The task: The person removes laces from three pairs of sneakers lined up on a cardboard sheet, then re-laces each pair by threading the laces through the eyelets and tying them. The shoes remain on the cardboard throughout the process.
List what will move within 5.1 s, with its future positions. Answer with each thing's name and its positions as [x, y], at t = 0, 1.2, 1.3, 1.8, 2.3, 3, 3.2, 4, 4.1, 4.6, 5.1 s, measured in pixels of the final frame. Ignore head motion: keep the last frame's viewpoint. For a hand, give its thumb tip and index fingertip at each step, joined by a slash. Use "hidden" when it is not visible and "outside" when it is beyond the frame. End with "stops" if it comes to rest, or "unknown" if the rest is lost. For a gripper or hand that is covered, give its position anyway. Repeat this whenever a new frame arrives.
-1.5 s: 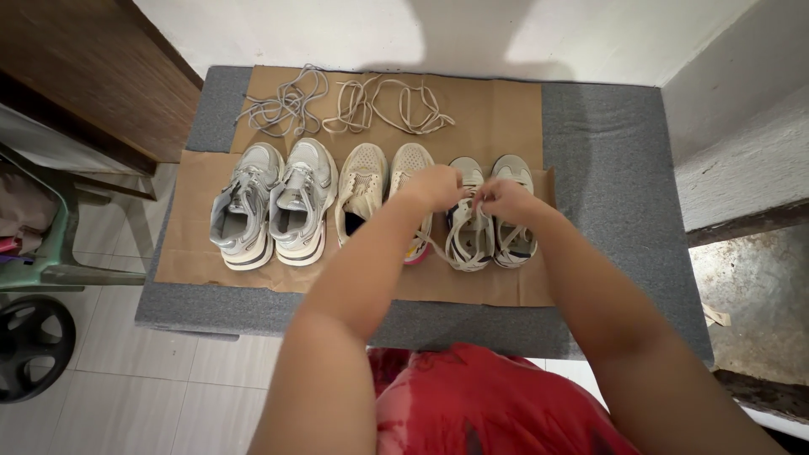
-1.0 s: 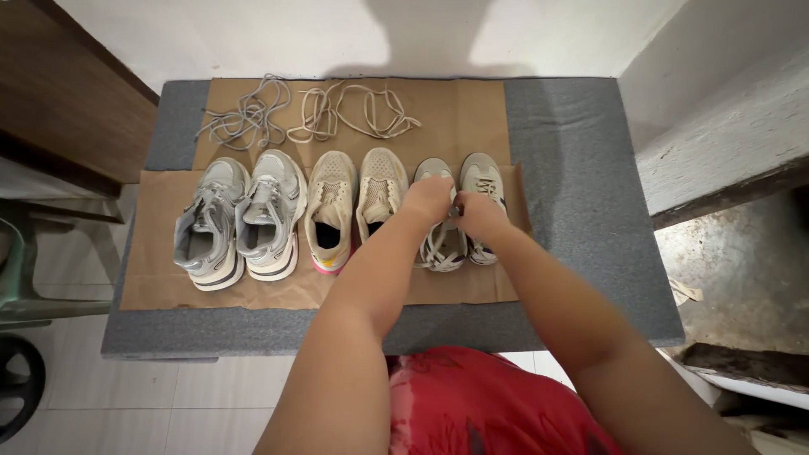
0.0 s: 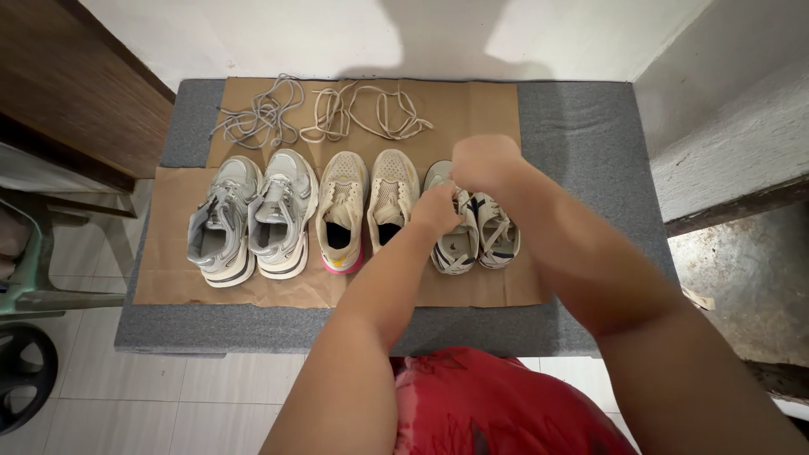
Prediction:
cream flat shoelace: [460, 200] [449, 212] [451, 211] [454, 205] [453, 196] [459, 187] [468, 159] [452, 229] [453, 228] [453, 224] [457, 213]
left hand: [463, 220]/[454, 198] [443, 214]/[438, 207] [442, 213]/[438, 206] [449, 214]/[441, 203] [460, 173]/[451, 174] [458, 106]/[445, 110] [470, 85]/[464, 85] [451, 207]/[449, 202] [448, 206]/[449, 199] [451, 202]/[456, 193] [454, 195]/[444, 183]
right hand: [461, 176]/[472, 178] [450, 216]/[455, 198] [451, 217]/[456, 198] [453, 217]/[459, 196] [457, 224]/[462, 202] [454, 229]/[461, 207] [456, 231]/[458, 204] [457, 208]/[463, 194] [457, 214]/[463, 196] [455, 211]/[463, 194] [458, 190]/[460, 188]

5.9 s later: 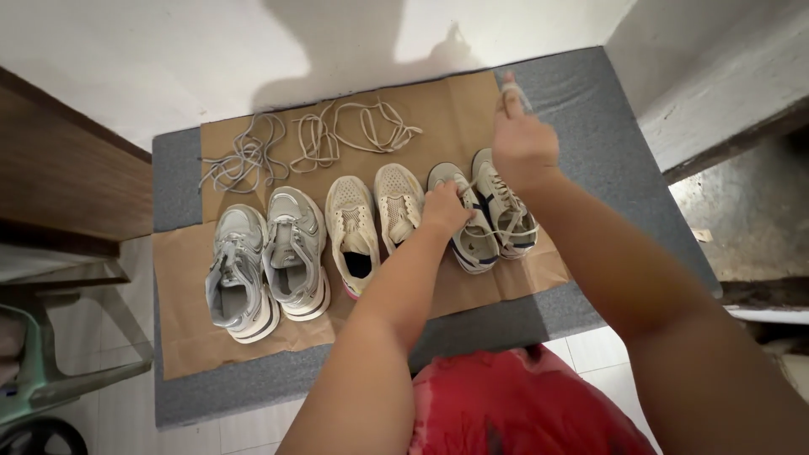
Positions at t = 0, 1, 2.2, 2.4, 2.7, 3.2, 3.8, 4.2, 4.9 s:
cream sneaker with navy stripes: [465, 221] [478, 231] stops
cream flat shoelace: [478, 190] [485, 194] [474, 206] [474, 214] [476, 212] [470, 199] [457, 191] [449, 215] [461, 211]
left hand: [474, 216]/[456, 195] [470, 183]/[458, 182] [463, 200]/[463, 195] [466, 209]/[463, 204] [464, 208]/[459, 198] [470, 196]/[464, 191] [432, 158]/[427, 165] [411, 189]/[405, 191] [447, 182]/[449, 169]
right hand: [506, 135]/[506, 99] [474, 232]/[482, 222] [481, 207]/[475, 198] [484, 227]/[481, 225] [479, 214]/[481, 199] [483, 208]/[484, 201] [488, 209]/[488, 209] [486, 208]/[486, 210] [480, 217]/[486, 207]

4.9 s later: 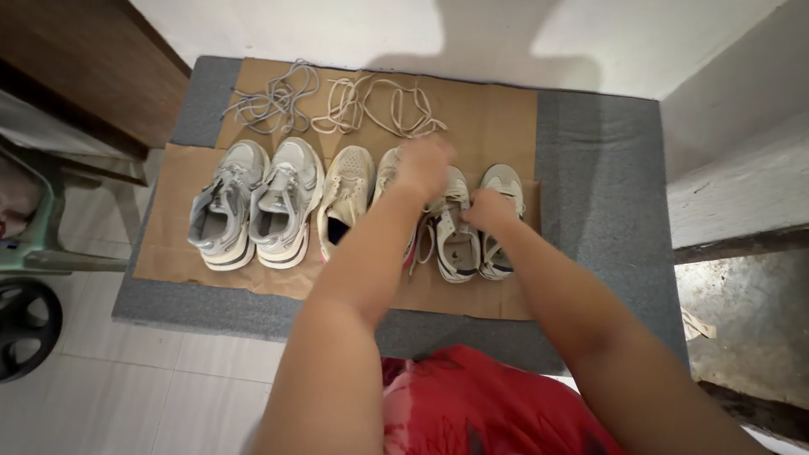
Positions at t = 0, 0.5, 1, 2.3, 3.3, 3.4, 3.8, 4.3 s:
cream flat shoelace: [442, 202] [451, 192] [450, 197] [439, 178] [456, 198] [453, 197] [458, 143] [466, 144]
left hand: [437, 169]/[443, 159] [453, 175]/[448, 170] [449, 169]/[446, 162] [439, 122]/[439, 126] [457, 179]/[458, 171] [463, 158]/[460, 151] [471, 37]/[469, 41] [457, 146]/[453, 133]
right hand: [461, 215]/[472, 209] [466, 212]/[473, 212] [474, 216]/[476, 216] [460, 185]/[464, 186] [450, 230]/[453, 212] [446, 232]/[452, 215] [464, 208]/[464, 203] [463, 158]/[458, 164]

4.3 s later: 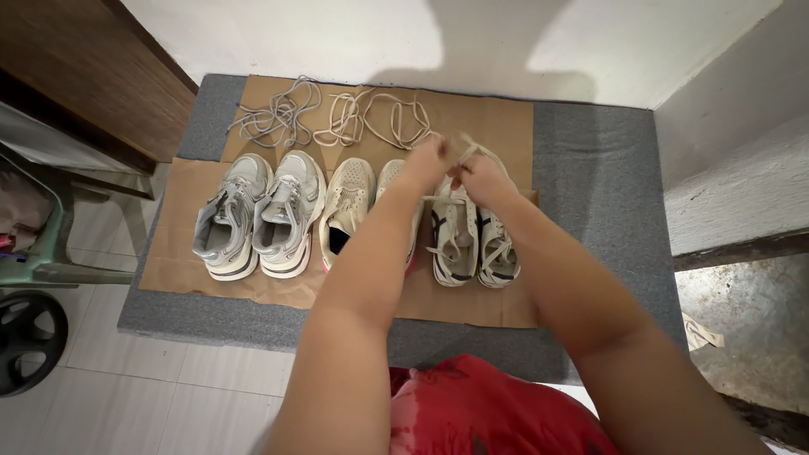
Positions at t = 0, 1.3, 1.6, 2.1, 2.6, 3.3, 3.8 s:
cream flat shoelace: [460, 154] [461, 158] [457, 163] [466, 139] [469, 70] [465, 127] [465, 135]
cream flat shoelace: [497, 240] [497, 240] [497, 240] [497, 240] [497, 240] [497, 240] [504, 222]
left hand: [451, 157]/[447, 144] [469, 214]/[468, 201] [477, 208]/[474, 194] [464, 136]/[467, 127] [470, 28]/[473, 19] [456, 143]/[452, 132] [489, 243]/[491, 238]
right hand: [457, 168]/[453, 174] [484, 127]/[479, 135] [471, 142]/[472, 149] [470, 132]/[467, 130] [482, 20]/[480, 12] [498, 90]/[487, 81] [518, 236]/[512, 230]

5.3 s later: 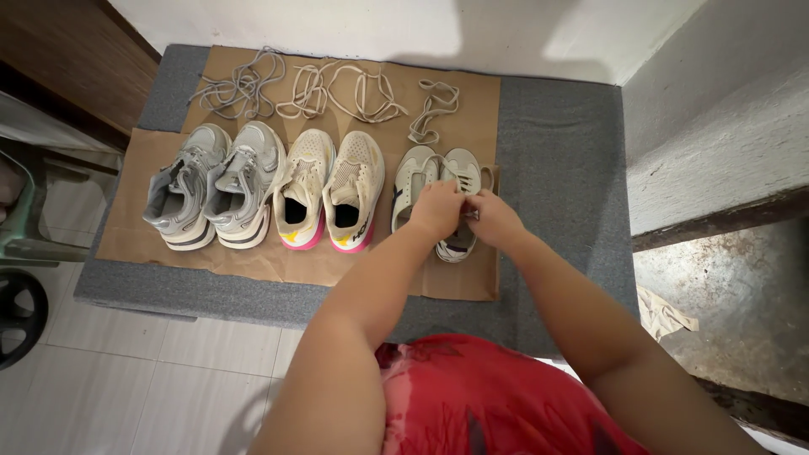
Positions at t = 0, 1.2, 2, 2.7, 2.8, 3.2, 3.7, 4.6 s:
cream flat shoelace: [465, 195] [473, 202] [468, 194] [464, 192] [463, 195] [474, 219] [468, 208] [484, 190]
left hand: [460, 211]/[461, 204] [414, 164]/[392, 162] [468, 196]/[465, 190] [420, 139]/[426, 134] [433, 178]/[435, 182] [467, 201]/[474, 202] [466, 183]/[461, 178] [464, 199]/[469, 196]
right hand: [469, 219]/[462, 207] [534, 187]/[548, 195] [474, 213]/[477, 198] [475, 220]/[483, 208] [476, 223]/[485, 216] [477, 213]/[478, 206] [469, 210]/[473, 206] [496, 177]/[511, 179]

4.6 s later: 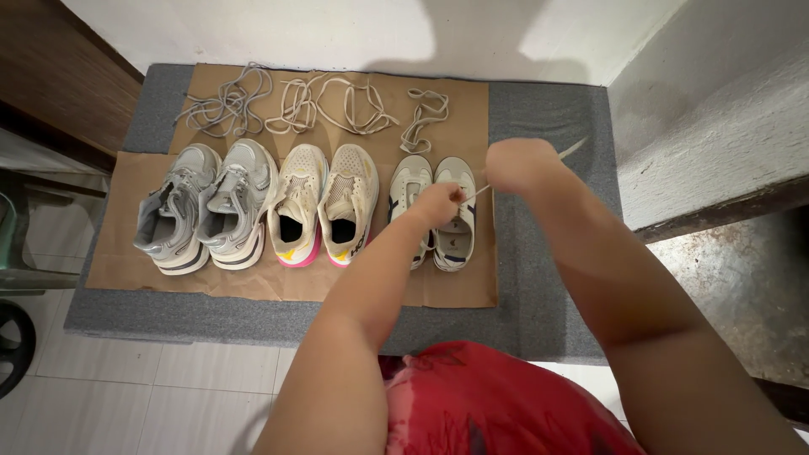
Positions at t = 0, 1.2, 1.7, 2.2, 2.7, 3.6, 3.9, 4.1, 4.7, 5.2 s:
cream flat shoelace: [475, 195] [456, 185] [445, 192] [448, 192] [466, 213] [460, 190] [469, 196] [468, 193] [467, 178] [475, 184]
left hand: [456, 205]/[461, 202] [460, 160]/[452, 162] [438, 134]/[429, 135] [437, 166]/[436, 162] [461, 207]/[463, 206] [464, 211]/[459, 191] [461, 211]/[457, 202] [463, 213]/[456, 200] [467, 179]/[464, 174] [450, 191]/[453, 185]
right hand: [487, 183]/[502, 183] [473, 205]/[474, 194] [470, 211]/[471, 202] [462, 220]/[469, 205] [464, 221]/[471, 213] [457, 171]/[459, 176] [490, 187]/[490, 187] [481, 175]/[480, 175] [485, 184]/[490, 167] [490, 171]/[476, 170]

